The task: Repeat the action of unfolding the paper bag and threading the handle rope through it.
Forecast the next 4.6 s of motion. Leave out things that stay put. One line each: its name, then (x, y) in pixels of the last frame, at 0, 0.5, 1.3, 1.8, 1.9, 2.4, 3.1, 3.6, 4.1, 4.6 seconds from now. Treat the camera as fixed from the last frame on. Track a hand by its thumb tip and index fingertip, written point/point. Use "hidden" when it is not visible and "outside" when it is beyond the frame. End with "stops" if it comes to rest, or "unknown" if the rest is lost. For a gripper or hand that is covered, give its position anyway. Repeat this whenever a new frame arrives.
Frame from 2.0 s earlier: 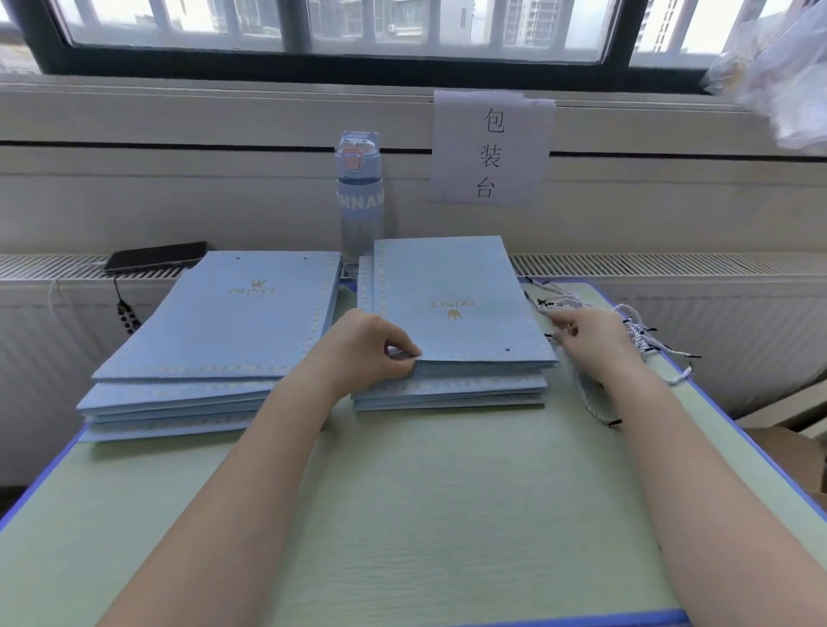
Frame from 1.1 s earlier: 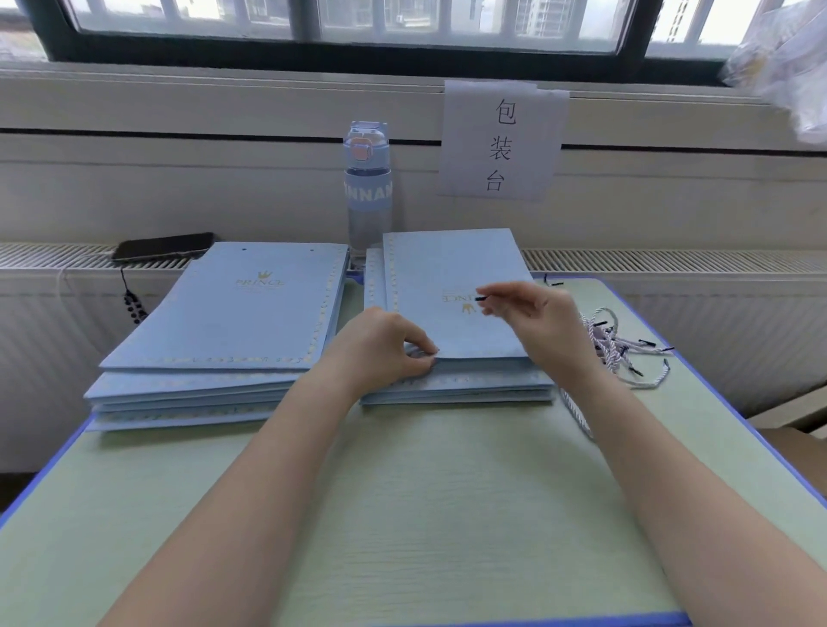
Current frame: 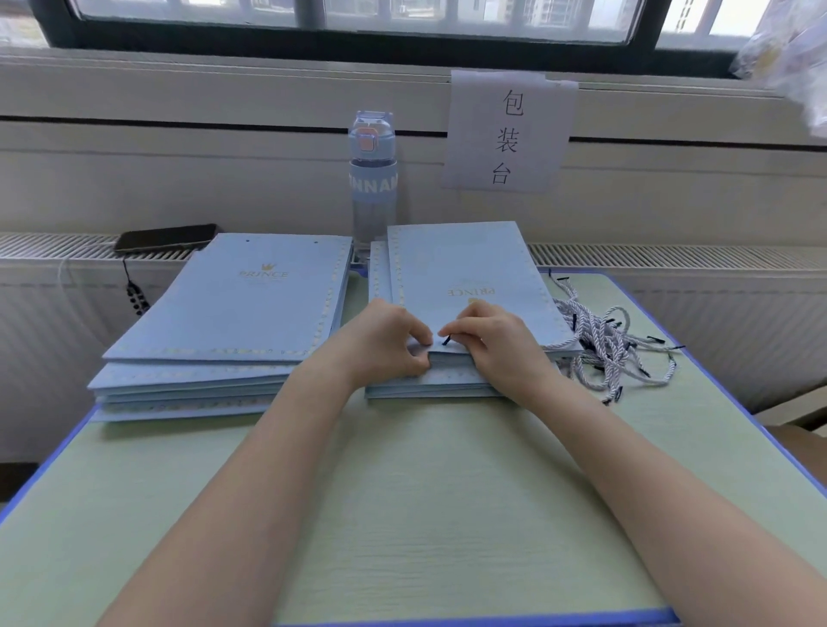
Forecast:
light blue paper bag: (468, 286) (468, 282) (466, 277) (467, 277) (465, 278) (461, 271) (455, 263) (447, 289) stops
braided handle rope: (510, 352) (516, 341) (520, 341) (523, 340) (522, 341) (510, 298) (516, 271) (498, 314) (484, 317) (476, 315)
left hand: (422, 352)/(421, 357) (438, 325)/(445, 320) (431, 318)/(437, 321) (430, 314)/(435, 317) (430, 314)/(433, 318) (408, 294)/(412, 291) (360, 264)/(364, 264) (467, 357)/(475, 334) (462, 353)/(457, 350) (438, 355)/(461, 349)
right hand: (455, 332)/(440, 332) (476, 316)/(454, 322) (462, 339)/(455, 305) (458, 325)/(463, 331) (461, 330)/(464, 329) (512, 299)/(506, 291) (626, 267)/(625, 263) (530, 294)/(532, 283) (499, 337)/(481, 336) (493, 332)/(487, 329)

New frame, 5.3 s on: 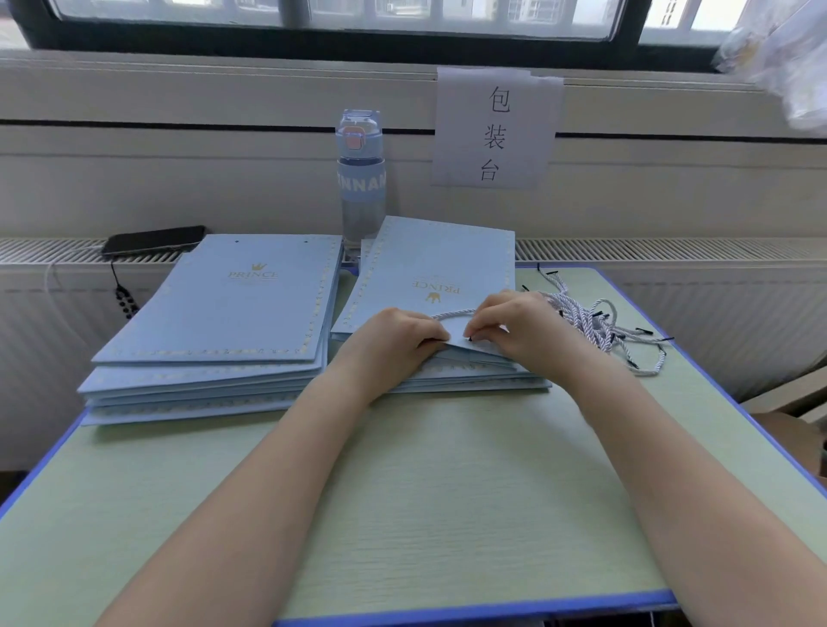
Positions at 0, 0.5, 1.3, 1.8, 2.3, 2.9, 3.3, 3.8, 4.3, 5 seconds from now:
light blue paper bag: (435, 288) (435, 286) (428, 281) (423, 271) (410, 268) (412, 269) (413, 266) (418, 279) (421, 275) (451, 246)
braided handle rope: (461, 313) (459, 308) (461, 309) hidden hidden hidden hidden (468, 305) (486, 299) (476, 252)
left hand: (444, 341)/(446, 339) (454, 325)/(446, 330) (450, 311)/(445, 308) (449, 293)/(450, 293) (456, 299)/(446, 299) (443, 293)/(436, 296) (438, 292)/(434, 298) (443, 307)/(432, 308) (439, 301)/(432, 305) (431, 262)/(428, 254)
right hand: (475, 337)/(469, 338) (470, 320)/(464, 330) (497, 320)/(445, 287) (498, 296)/(478, 275) (462, 290)/(476, 258) (451, 291)/(450, 294) (467, 290)/(456, 294) (487, 322)/(470, 305) (515, 312)/(503, 316) (532, 252)/(522, 245)

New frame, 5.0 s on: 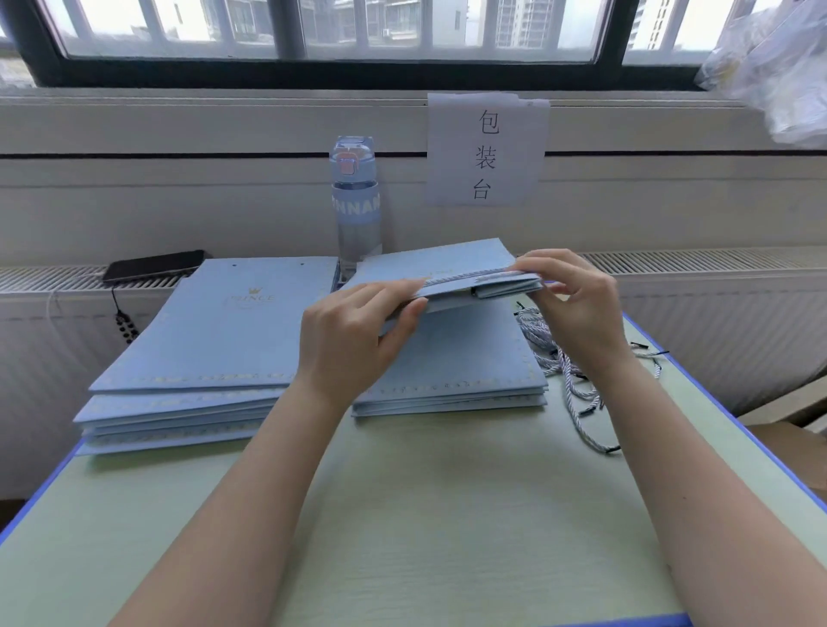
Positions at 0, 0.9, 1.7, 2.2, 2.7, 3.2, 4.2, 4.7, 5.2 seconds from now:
light blue paper bag: (439, 269) (457, 210) (464, 250) (446, 268) (406, 295) (433, 287) (444, 303) stops
braided handle rope: (465, 274) (419, 307) (497, 264) (546, 238) (520, 310) (494, 385) (453, 413) (454, 414) (446, 414)
braided handle rope: hidden hidden hidden hidden hidden hidden (582, 356) (568, 347) (510, 367)
left hand: (419, 286)/(417, 278) (366, 256)/(327, 223) (409, 314)/(422, 289) (381, 321)/(408, 302) (436, 329)/(447, 321) (439, 321)/(444, 300) (404, 379)/(443, 336) (431, 371)/(434, 335) (429, 370)/(420, 342)
right hand: (519, 273)/(509, 266) (531, 256)/(527, 247) (504, 259)/(505, 239) (550, 259)/(546, 245) (506, 281)/(527, 265) (518, 280)/(509, 276) (579, 328)/(566, 326) (535, 289)/(506, 261) (453, 347)/(445, 349)

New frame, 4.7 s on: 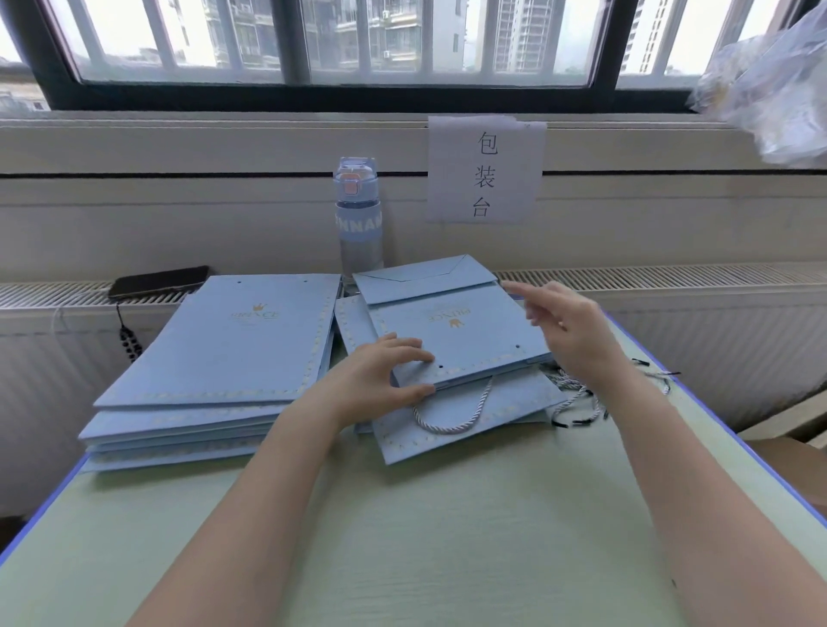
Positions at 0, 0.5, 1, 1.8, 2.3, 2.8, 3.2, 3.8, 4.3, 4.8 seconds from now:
light blue paper bag: (445, 319) (446, 319) (442, 315) (451, 311) (451, 306) (449, 307) (441, 313) (437, 304) (425, 334) (425, 329)
braided handle rope: (456, 429) (449, 429) (449, 429) (449, 429) (449, 429) (449, 429) (441, 435) (423, 431) (395, 443) hidden
braided handle rope: (569, 362) (512, 381) (503, 376) (513, 371) (509, 363) (510, 359) (515, 339) (513, 307) (475, 335) (453, 319)
left hand: (433, 386)/(436, 350) (431, 384)/(422, 357) (425, 364)/(410, 381) (430, 346)/(427, 362) (422, 332)/(424, 340) (417, 337)/(422, 339) (406, 341)/(412, 339) (378, 325)/(377, 332) (368, 326)/(369, 342) (464, 375)/(454, 387)
right hand: (535, 305)/(506, 278) (455, 362)/(446, 364) (457, 348)/(434, 342) (470, 355)/(442, 335) (453, 350)/(445, 327) (455, 342)/(456, 344) (490, 348)/(478, 326) (602, 295)/(599, 291) (554, 293)/(551, 292) (491, 345)/(478, 337)

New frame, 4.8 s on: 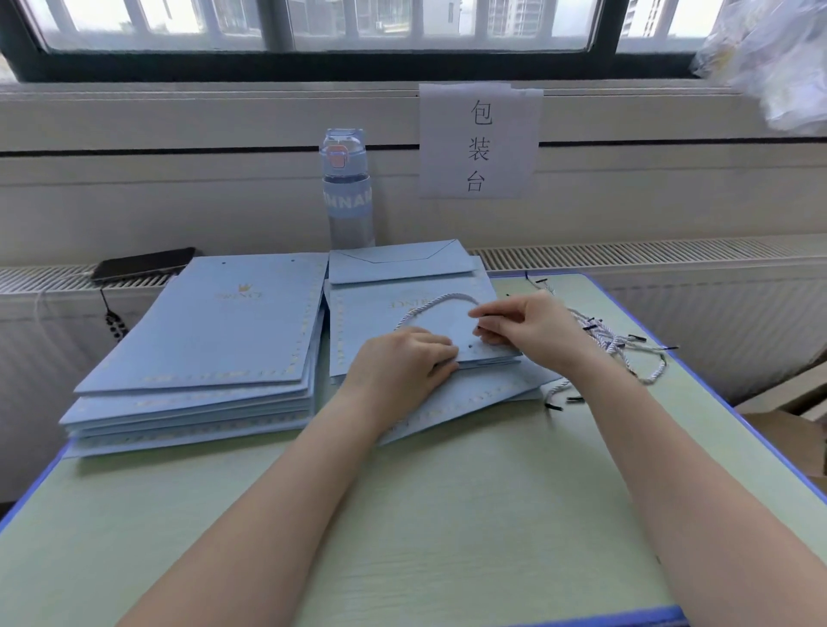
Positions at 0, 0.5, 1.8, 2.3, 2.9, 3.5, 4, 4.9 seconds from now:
light blue paper bag: (416, 308) (413, 310) (402, 293) (401, 291) (436, 312) (441, 313) (447, 282) (468, 206)
braided handle rope: hidden hidden hidden (405, 394) (399, 408) (394, 421) (443, 399) (429, 304)
braided handle rope: (446, 297) (443, 301) hidden hidden (427, 307) (457, 306) (467, 271) (446, 277)
left hand: (456, 354)/(447, 366) (456, 357)/(452, 365) (441, 317)/(445, 316) (438, 313)/(443, 314) (445, 349)/(445, 349) (420, 389)/(399, 292) (414, 356)/(423, 291) (365, 261)/(331, 220)
right hand: (484, 323)/(471, 315) (476, 337)/(468, 336) (454, 302)/(446, 316) (452, 304)/(451, 304) (461, 327)/(452, 309) (498, 290)/(493, 287) (527, 257)/(518, 260) (559, 224)/(552, 232)

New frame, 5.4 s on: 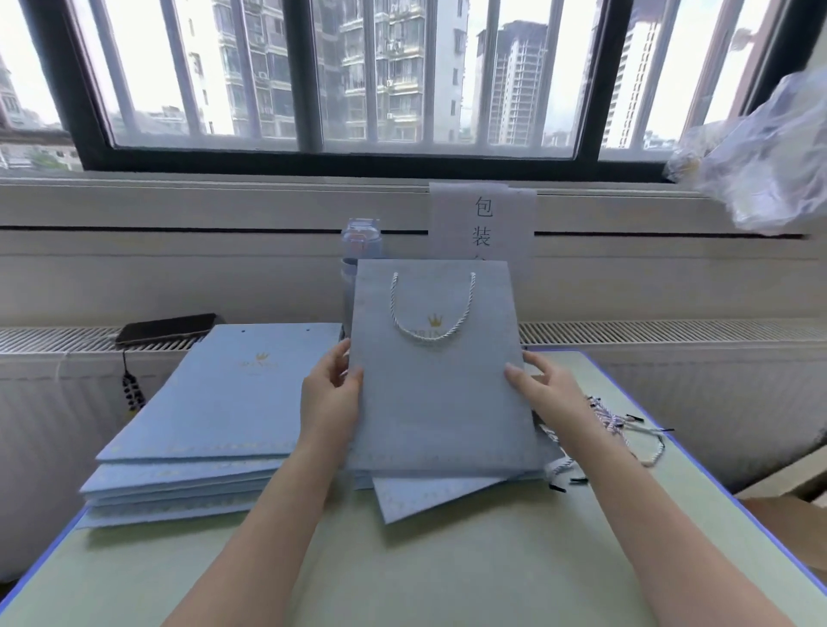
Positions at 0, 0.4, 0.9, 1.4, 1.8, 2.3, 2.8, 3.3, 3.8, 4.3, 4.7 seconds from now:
light blue paper bag: (439, 366) (435, 413) (442, 424) (447, 430) (451, 431) (484, 455) stops
braided handle rope: (432, 339) (416, 386) (433, 394) stops
light blue paper bag: (239, 389) (239, 389) (239, 389) (239, 389) (239, 389) (244, 390) (257, 374) (364, 398) (376, 411) (436, 383) (465, 319)
left hand: (359, 359)/(360, 337) (383, 386)/(355, 350) (403, 411)/(371, 368) (404, 402)/(364, 366) (407, 401)/(386, 361) (321, 401)/(274, 378) (289, 373)/(297, 375) (448, 436)/(433, 384) (421, 445)/(418, 452) (444, 420)/(464, 423) (433, 393)/(459, 379)
right hand: (505, 368)/(507, 354) (500, 390)/(497, 378) (511, 392)/(520, 416) (503, 393)/(510, 390) (508, 391)/(514, 382) (435, 422)/(429, 395) (441, 418)/(429, 388) (512, 348)/(514, 324) (481, 384)/(498, 349) (542, 372)/(536, 346) (577, 366)/(558, 308)

